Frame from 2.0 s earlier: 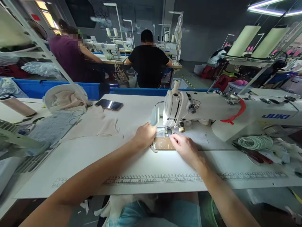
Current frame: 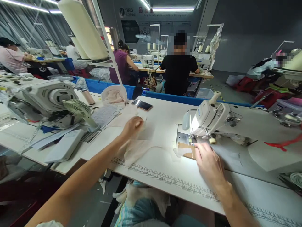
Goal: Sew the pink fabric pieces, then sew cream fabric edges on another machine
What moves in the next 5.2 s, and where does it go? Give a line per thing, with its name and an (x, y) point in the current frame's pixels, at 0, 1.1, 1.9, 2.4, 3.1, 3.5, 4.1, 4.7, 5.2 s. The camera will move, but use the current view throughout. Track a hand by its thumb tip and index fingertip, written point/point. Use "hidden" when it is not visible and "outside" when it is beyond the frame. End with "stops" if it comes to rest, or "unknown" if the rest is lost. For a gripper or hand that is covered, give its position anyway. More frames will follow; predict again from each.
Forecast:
pale pink fabric piece: (139, 150) (141, 138) (141, 137) (141, 138) (140, 138) (140, 137) (141, 138) (143, 135) (118, 162)
pale pink fabric piece: (141, 126) (167, 152) (168, 153) (166, 144) (164, 143) (165, 143) (165, 141) (167, 147) (150, 223)
left hand: (142, 120)/(142, 123) (184, 144)/(183, 145) (184, 144)/(182, 146) (185, 152)/(185, 153) (187, 150)/(183, 150) (188, 150)/(184, 151) (187, 147)/(184, 149) (175, 132)/(174, 132) (125, 175)/(116, 177)
right hand: (197, 148)/(193, 148) (192, 159)/(184, 149) (195, 155)/(188, 147) (193, 155)/(187, 148) (204, 153)/(196, 146) (202, 148)/(197, 145) (203, 138)/(202, 149) (177, 161)/(179, 148) (165, 223)/outside

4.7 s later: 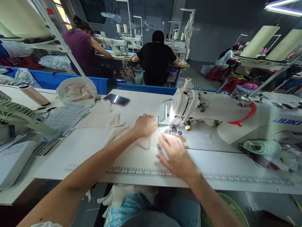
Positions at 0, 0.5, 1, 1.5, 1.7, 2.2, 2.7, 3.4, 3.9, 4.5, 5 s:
pale pink fabric piece: (120, 134) (88, 172) (113, 200) hidden hidden hidden hidden hidden hidden hidden hidden
pale pink fabric piece: (148, 141) (133, 223) (140, 193) hidden hidden hidden hidden hidden hidden hidden hidden
pale pink fabric piece: (105, 117) (105, 117) (105, 117) (105, 117) (105, 117) (105, 117) (105, 117) (109, 121) (113, 121) (124, 132) (141, 149)
left hand: (155, 125)/(154, 125) (98, 185)/(88, 188) (119, 190)/(111, 195) (134, 215)/(140, 210) (182, 163)/(185, 161) (176, 143)/(176, 145) (144, 141)/(148, 142) (115, 122)/(115, 125) (113, 116)/(116, 116) (140, 128)/(138, 130) (165, 135)/(164, 137)
right hand: (158, 153)/(159, 140) (149, 216)/(149, 224) (157, 188)/(157, 193) (205, 147)/(201, 147) (203, 137)/(200, 138) (203, 139)/(201, 141) (203, 138)/(202, 140) (203, 138)/(202, 138) (195, 142)/(193, 141) (172, 144)/(168, 139) (171, 143)/(168, 141)

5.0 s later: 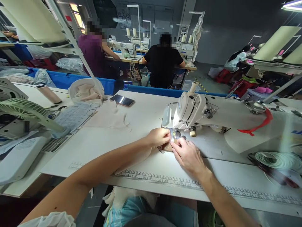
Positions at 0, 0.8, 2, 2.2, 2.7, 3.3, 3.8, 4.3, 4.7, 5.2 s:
pale pink fabric piece: (144, 151) (147, 151) (149, 137) (149, 137) (149, 136) (149, 135) (140, 154) (138, 151) (119, 156) (119, 154)
left hand: (169, 139)/(168, 141) (169, 139)/(168, 141) (171, 142)/(170, 142) (171, 143)/(170, 143) (171, 143)/(169, 144) (171, 139)/(169, 141) (160, 133)/(154, 138) (144, 133)/(141, 139) (122, 134)/(124, 133) (98, 106)/(104, 108)
right hand: (175, 147)/(172, 145) (177, 148)/(173, 142) (182, 142)/(178, 138) (182, 143)/(178, 139) (186, 130)/(186, 141) (187, 133)/(185, 142) (168, 145)/(171, 149) (168, 141)/(166, 138) (169, 141)/(170, 145) (178, 145)/(174, 144)

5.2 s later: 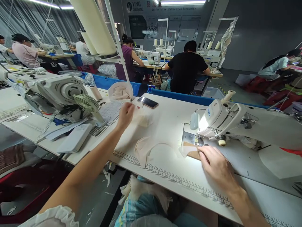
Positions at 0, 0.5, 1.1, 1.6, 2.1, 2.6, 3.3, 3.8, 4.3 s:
pale pink fabric piece: (144, 149) (144, 150) (149, 136) stops
pale pink fabric piece: (141, 119) (150, 143) (175, 154) (174, 155) (174, 154) (174, 155) (173, 146) (172, 143) (172, 142)
left hand: (133, 105)/(137, 107) (163, 135)/(162, 139) (191, 145)/(188, 146) (190, 145)/(188, 147) (190, 145)/(188, 146) (189, 145)/(188, 146) (190, 156)/(194, 154) (192, 152)/(189, 150) (192, 150)/(189, 150)
right hand: (202, 152)/(197, 150) (199, 159)/(191, 151) (199, 159)/(190, 150) (199, 159)/(191, 152) (206, 156)/(198, 152) (204, 157)/(196, 148) (201, 156)/(194, 151) (213, 154)/(204, 145) (211, 153)/(203, 147)

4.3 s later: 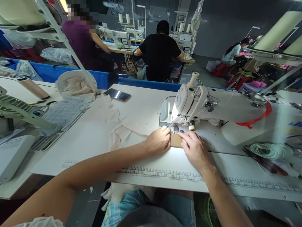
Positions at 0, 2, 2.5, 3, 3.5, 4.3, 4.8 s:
pale pink fabric piece: (123, 136) (75, 216) (84, 211) (118, 193) hidden hidden hidden
pale pink fabric piece: (149, 136) (128, 195) (125, 198) (148, 190) hidden hidden hidden
left hand: (169, 139)/(167, 139) (108, 198)/(98, 199) (92, 198)/(81, 201) (120, 190)/(113, 190) unknown
right hand: (185, 139)/(178, 134) (139, 214)/(138, 199) (131, 208)/(134, 209) (162, 185)/(161, 190) (202, 139)/(202, 141) (177, 138)/(173, 135) (172, 144)/(170, 139)

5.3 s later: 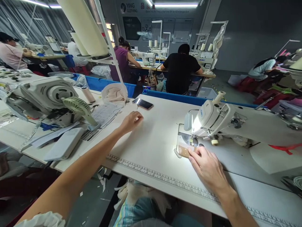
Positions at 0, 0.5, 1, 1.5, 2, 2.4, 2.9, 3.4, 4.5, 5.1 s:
pale pink fabric piece: (137, 123) (154, 137) (166, 146) (167, 144) (168, 145) (175, 134) (173, 133) (172, 132) (173, 130) (166, 152)
left hand: (142, 117)/(142, 120) (173, 135)/(170, 136) (186, 145)/(186, 146) (187, 146)/(187, 147) (188, 146)/(187, 147) (188, 153)/(190, 153) (187, 151)/(185, 150) (189, 149)/(185, 150) (189, 145)/(186, 147) (177, 139)/(171, 144)
right hand: (191, 156)/(188, 150) (191, 155)/(187, 150) (191, 155)/(188, 151) (199, 154)/(196, 157) (195, 156)/(191, 151) (193, 155)/(191, 153) (201, 150)/(197, 146) (202, 151)/(197, 148) (207, 141)/(208, 154) (180, 147)/(185, 149)

